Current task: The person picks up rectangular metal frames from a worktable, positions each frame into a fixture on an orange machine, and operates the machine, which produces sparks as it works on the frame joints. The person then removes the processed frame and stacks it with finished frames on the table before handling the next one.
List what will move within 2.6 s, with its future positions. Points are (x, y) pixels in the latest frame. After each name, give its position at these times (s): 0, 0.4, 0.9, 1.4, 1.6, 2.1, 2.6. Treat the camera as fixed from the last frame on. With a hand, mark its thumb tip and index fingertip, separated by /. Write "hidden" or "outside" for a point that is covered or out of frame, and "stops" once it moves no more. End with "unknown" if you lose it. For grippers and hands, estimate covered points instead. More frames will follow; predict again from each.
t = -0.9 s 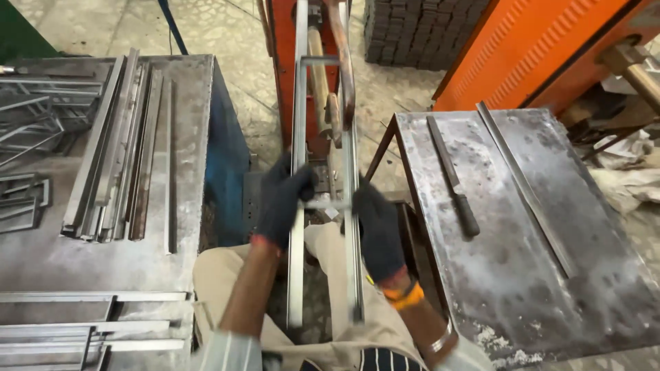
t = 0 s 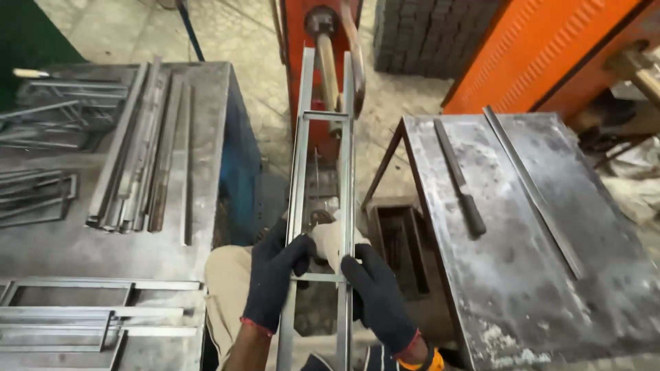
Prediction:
ladder-shaped metal frame with two long rails: (321, 201) (227, 222) (63, 281) outside outside hidden hidden
flat metal plate with thin rod handle: hidden hidden (223, 284) (234, 246) (233, 234) (288, 229) (277, 236)
left hand: (304, 238)/(309, 224) (230, 249)/(234, 244) (82, 295)/(82, 298) outside (129, 299)/(119, 298) (192, 216)/(184, 219) (196, 228)/(173, 216)
right hand: (346, 261)/(342, 251) (267, 242)/(269, 241) (240, 296)/(253, 309) (246, 272)/(238, 264) (243, 263)/(234, 244) (293, 248)/(290, 235) (285, 258)/(278, 244)

